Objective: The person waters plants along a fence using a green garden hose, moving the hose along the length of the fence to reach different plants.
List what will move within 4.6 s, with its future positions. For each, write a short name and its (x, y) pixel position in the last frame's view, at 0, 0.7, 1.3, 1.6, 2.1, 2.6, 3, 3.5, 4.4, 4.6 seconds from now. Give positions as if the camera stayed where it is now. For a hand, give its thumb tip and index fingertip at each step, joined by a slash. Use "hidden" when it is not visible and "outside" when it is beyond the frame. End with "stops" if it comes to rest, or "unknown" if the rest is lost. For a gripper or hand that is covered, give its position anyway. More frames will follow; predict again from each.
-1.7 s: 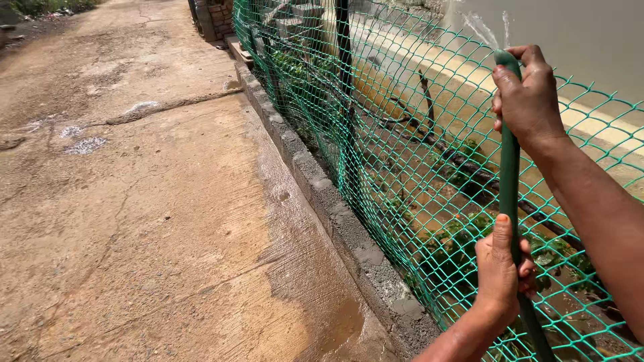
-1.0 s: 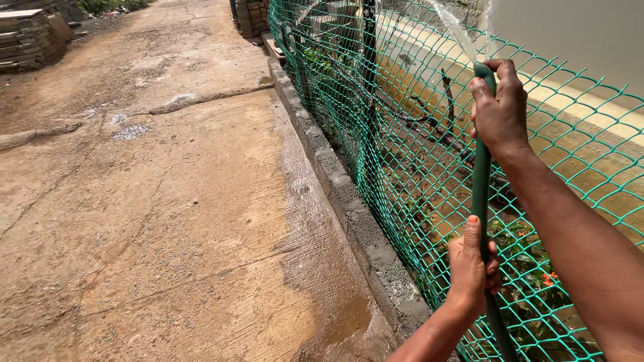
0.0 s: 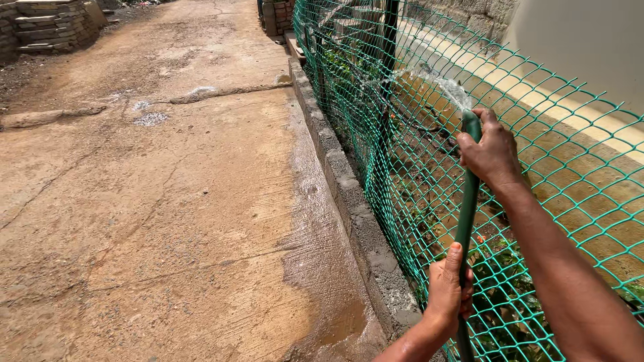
green garden hose: (465, 226) (469, 237) (469, 240) (477, 242) (480, 247) (480, 244) (470, 242) (478, 247) (498, 261) (501, 261)
left hand: (453, 244)/(463, 280) (457, 255)/(468, 291) (457, 257)/(467, 293) (464, 259)/(474, 295) (466, 263)/(476, 298) (468, 263)/(479, 299) (458, 258)/(469, 293) (464, 266)/(479, 302) (482, 281)/(495, 319) (485, 283)/(500, 321)
right hand: (464, 134)/(472, 114) (479, 132)/(488, 124) (487, 139)/(497, 130) (493, 140)/(502, 131) (518, 137)/(497, 142) (491, 130)/(479, 139) (489, 130)/(472, 136) (493, 143)/(477, 151) (513, 154)/(501, 161) (513, 156)/(502, 163)

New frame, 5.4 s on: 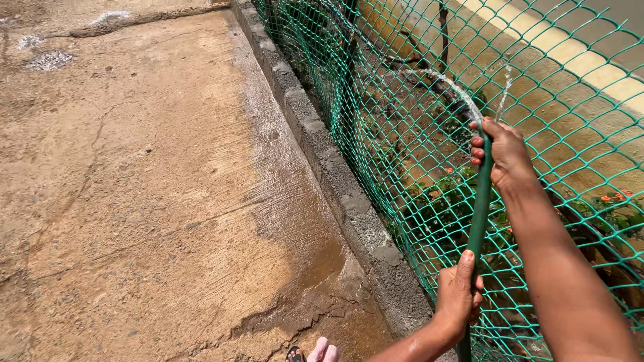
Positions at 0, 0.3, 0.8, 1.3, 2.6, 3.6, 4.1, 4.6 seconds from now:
green garden hose: (477, 231) (475, 256) (490, 288) (487, 286) (493, 304) (521, 174) (608, 133) (642, 174)
left hand: (463, 254)/(475, 288) (459, 273)/(465, 308) (473, 294)/(466, 327) (466, 296)/(460, 330) (481, 323)/(478, 351) (510, 195)/(527, 231) (578, 164)/(632, 203) (620, 220)/(639, 255)
right hand: (485, 117)/(474, 126) (509, 153)/(492, 157) (558, 214)/(561, 213) (543, 205)/(544, 203) (531, 209)/(548, 202) outside outside outside

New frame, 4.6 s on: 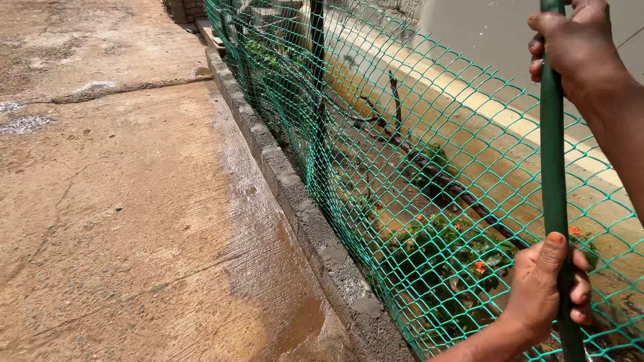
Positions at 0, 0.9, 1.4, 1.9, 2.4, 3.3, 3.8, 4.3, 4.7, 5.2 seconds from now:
green garden hose: (555, 206) (519, 203) (499, 209) (500, 217) (490, 222) (497, 234) (483, 234) (489, 235) (480, 234) (470, 227)
left hand: (549, 250)/(575, 283) (522, 224)/(533, 250) (497, 234)/(510, 252) (502, 241)/(510, 267) (493, 243)/(504, 269) (490, 254)/(503, 278) (483, 254)/(493, 275) (486, 259)/(498, 280) (479, 259)/(492, 281) (471, 258)/(485, 280)
right hand: (539, 25)/(548, 16) (526, 42)/(532, 32) (504, 67)/(509, 48) (496, 71)/(505, 59) (496, 81)/(496, 73) (501, 110)/(495, 91) (477, 102)/(476, 98) (485, 98)/(485, 90) (478, 101)/(477, 96) (464, 110)/(470, 98)

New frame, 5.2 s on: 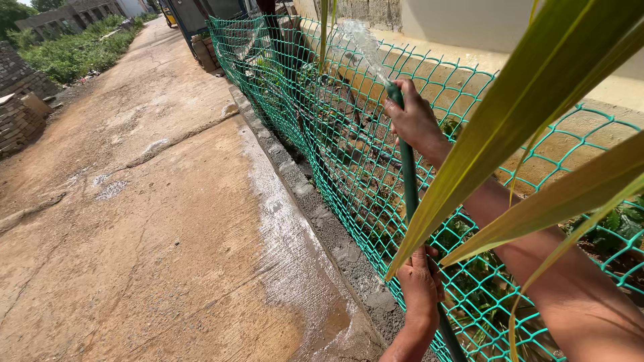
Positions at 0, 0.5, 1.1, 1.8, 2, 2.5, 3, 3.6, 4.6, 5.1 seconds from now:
green garden hose: (412, 209) (414, 220) (413, 221) (397, 212) (388, 204) (407, 234) (398, 253) (404, 233) (388, 205) (386, 205)
left hand: (414, 239)/(433, 257) (415, 241)/(434, 258) (413, 243)/(432, 261) (395, 228)/(413, 246) (386, 224)/(406, 240) (393, 209)/(411, 227) (387, 235)/(399, 246) (387, 218)/(411, 235) (385, 223)/(404, 238) (381, 222)/(403, 238)
right hand: (386, 102)/(393, 89) (383, 114)/(384, 105) (382, 102)/(386, 95) (367, 88)/(373, 75) (354, 95)/(360, 95) (356, 73)/(363, 63) (362, 113)/(364, 103) (367, 95)/(370, 88) (367, 105)/(380, 72) (369, 106)/(381, 72)

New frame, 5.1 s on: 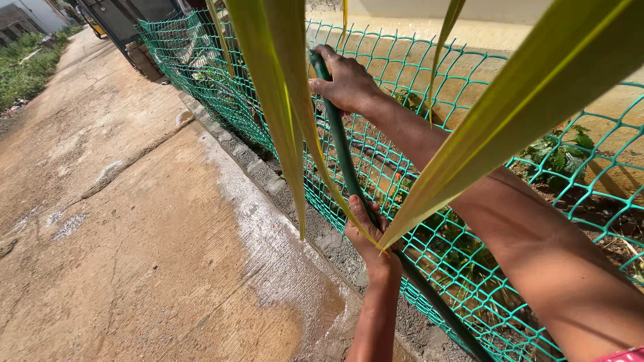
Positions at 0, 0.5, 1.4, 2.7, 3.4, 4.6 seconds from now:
green garden hose: (350, 181) (358, 180) (366, 188) (400, 162) (452, 157) (463, 157)
left hand: (348, 198)/(372, 209) (356, 199)/(381, 209) (366, 209)/(390, 222) (389, 177)/(409, 198) (447, 177)/(464, 195) (461, 174)/(482, 189)
right hand: (314, 85)/(319, 48) (321, 85)/(333, 53) (342, 92)/(355, 63) (391, 51)/(407, 23) (435, 60)/(448, 33) (435, 74)/(444, 50)

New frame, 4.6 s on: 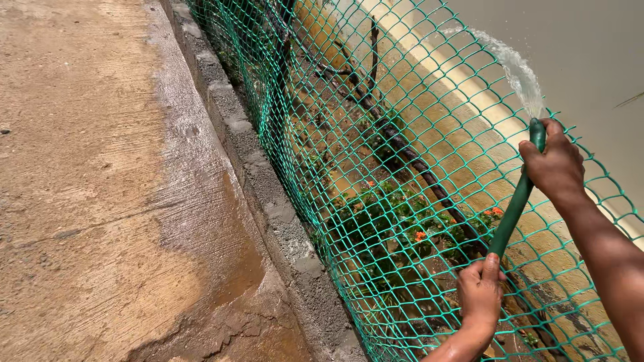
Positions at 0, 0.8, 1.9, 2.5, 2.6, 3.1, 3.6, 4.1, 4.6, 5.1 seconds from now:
green garden hose: (501, 239) (506, 245) (510, 234) (523, 234) (523, 235) (529, 234) (530, 235) (518, 257) (523, 265) (526, 271)
left hand: (492, 255)/(502, 279) (498, 258)/(508, 285) (499, 248)/(512, 275) (512, 248)/(522, 277) (511, 250)/(523, 278) (515, 250)/(527, 279) (514, 251)/(526, 280) (504, 270)/(514, 299) (509, 277)/(518, 305) (510, 279)/(520, 309)
right hand: (523, 143)/(541, 125) (543, 144)/(555, 137) (569, 116)/(584, 104) (574, 114)/(592, 107) (574, 114)/(595, 104) (582, 120)/(604, 112) (585, 125)/(605, 115) (566, 159)/(586, 148) (573, 173)/(591, 162) (577, 183)/(592, 177)

